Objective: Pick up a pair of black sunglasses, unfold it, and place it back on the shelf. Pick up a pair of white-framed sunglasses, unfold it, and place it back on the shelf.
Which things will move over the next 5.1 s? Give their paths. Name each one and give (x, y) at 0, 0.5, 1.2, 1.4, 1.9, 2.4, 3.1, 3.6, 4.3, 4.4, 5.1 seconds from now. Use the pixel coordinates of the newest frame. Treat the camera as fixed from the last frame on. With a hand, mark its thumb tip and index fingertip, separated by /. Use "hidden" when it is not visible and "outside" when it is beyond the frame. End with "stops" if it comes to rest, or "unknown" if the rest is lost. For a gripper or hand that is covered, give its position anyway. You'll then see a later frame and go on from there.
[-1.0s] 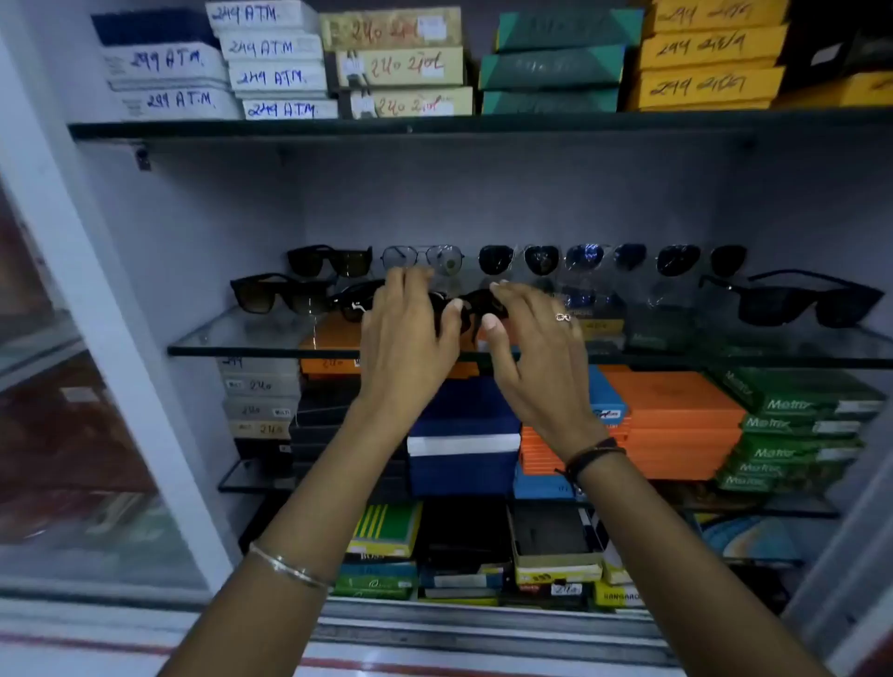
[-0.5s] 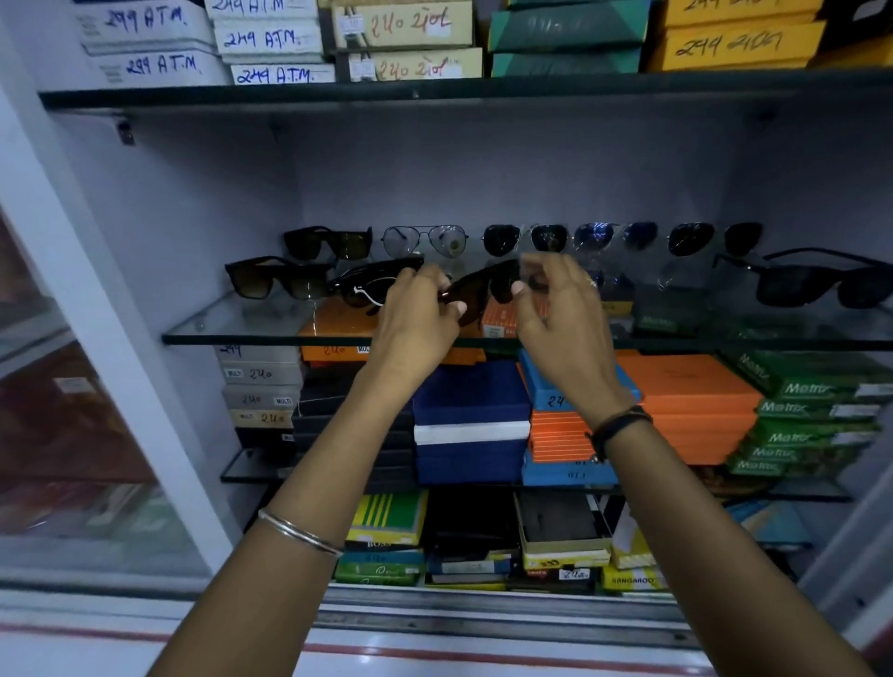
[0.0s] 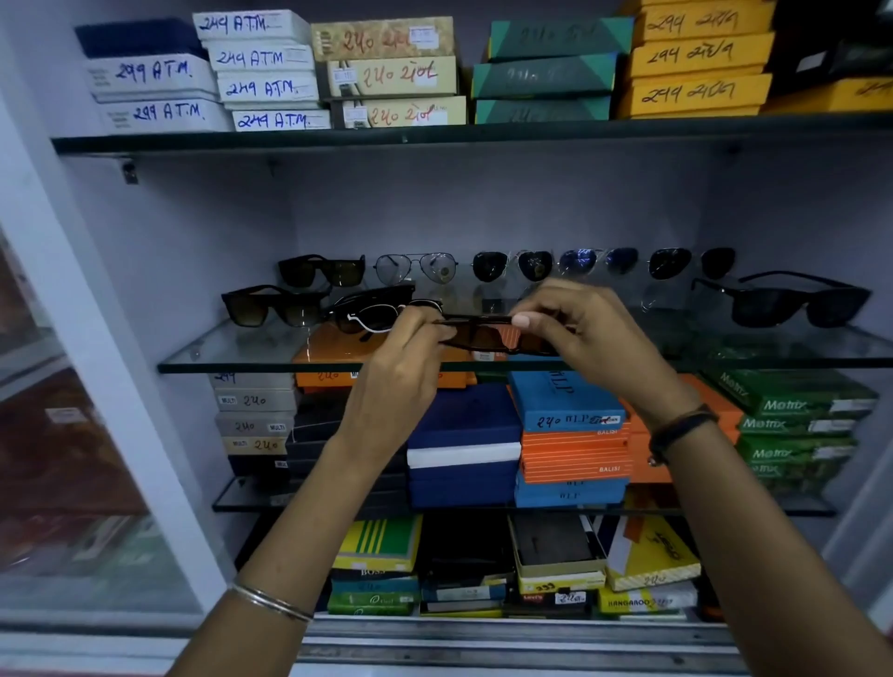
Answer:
black sunglasses with brownish lenses: (491, 336) (529, 341) (570, 330) (605, 318) (631, 308) (641, 306) (651, 305) stops
white-framed sunglasses: (395, 315) (395, 315) (395, 315) (395, 315) (395, 315) (395, 315) (396, 313) (445, 317) (491, 337) (492, 332) (505, 313)
left hand: (437, 339)/(448, 326) (479, 337)/(464, 315) (514, 292)/(509, 295) (556, 288)/(537, 281) (592, 297)/(580, 278) (602, 295)/(591, 276) (392, 301)/(374, 296) (425, 318)/(427, 308) (466, 337)/(461, 316) (464, 324)/(464, 317) (452, 277)/(456, 288)
right hand: (515, 317)/(508, 316) (610, 240)/(591, 242) (640, 312)/(635, 297) (678, 302)/(666, 284) (710, 299)/(695, 282) (722, 297)/(710, 274) (584, 300)/(582, 283) (476, 298)/(471, 290) (535, 278)/(526, 263) (538, 275)/(529, 262) (552, 306)/(544, 284)

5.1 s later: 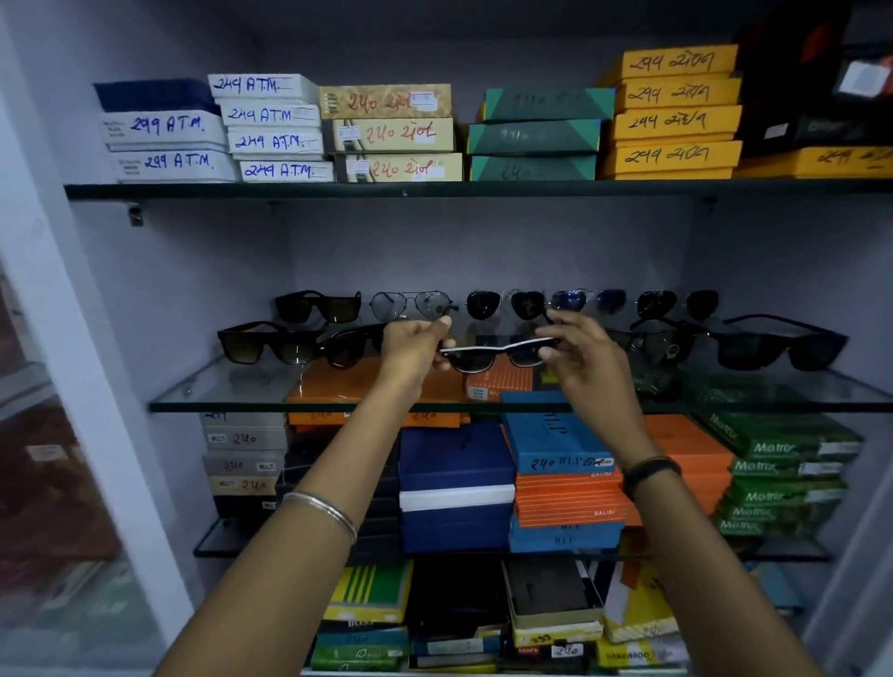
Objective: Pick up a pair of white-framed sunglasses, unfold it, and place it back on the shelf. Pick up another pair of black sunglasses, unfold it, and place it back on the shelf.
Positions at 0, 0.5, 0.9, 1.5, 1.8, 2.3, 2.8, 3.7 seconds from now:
white-framed sunglasses: (500, 355) (513, 345) (516, 347) (506, 346) stops
black sunglasses with thin arms: (357, 343) (357, 343) (357, 343) (364, 338) (427, 340) (443, 367) (424, 356) (398, 351)
left hand: (447, 318)/(451, 328) (474, 340)/(474, 324) (472, 338)/(473, 322) (368, 344)/(354, 331) (376, 354)/(383, 343) (402, 384)/(403, 361) (388, 340)/(380, 302) (355, 341)/(353, 319)
right hand: (545, 349)/(536, 327) (567, 330)/(561, 320) (577, 341)/(563, 337) (546, 338)/(540, 312) (450, 328)/(463, 291) (489, 314)/(469, 312) (478, 318)/(464, 317) (439, 338)/(447, 341)

